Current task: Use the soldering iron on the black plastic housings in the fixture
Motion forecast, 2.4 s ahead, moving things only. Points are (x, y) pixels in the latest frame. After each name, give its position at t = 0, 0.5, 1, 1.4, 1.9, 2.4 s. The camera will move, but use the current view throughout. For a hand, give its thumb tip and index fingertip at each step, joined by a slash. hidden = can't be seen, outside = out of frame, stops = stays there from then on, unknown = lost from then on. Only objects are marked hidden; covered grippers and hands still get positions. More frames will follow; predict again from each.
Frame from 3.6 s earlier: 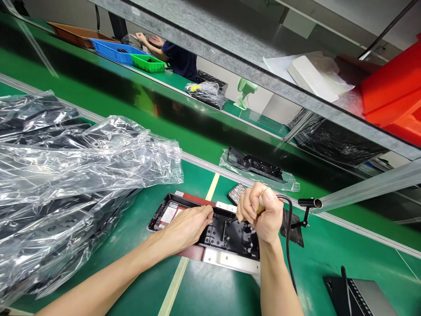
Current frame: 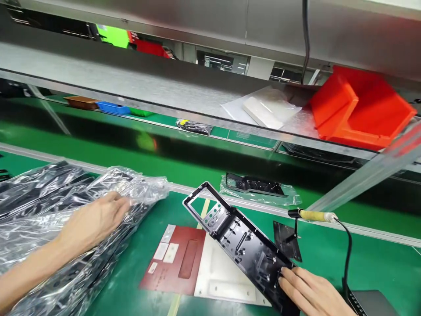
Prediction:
black plastic housing: (242, 246) (243, 234) (244, 223) (227, 205) (192, 163) (190, 157)
clear plastic bag: (122, 193) (175, 161) (185, 160) stops
left hand: (131, 202)/(127, 208) (194, 156)/(187, 150) (200, 187)/(202, 180) (175, 186)/(185, 182) unknown

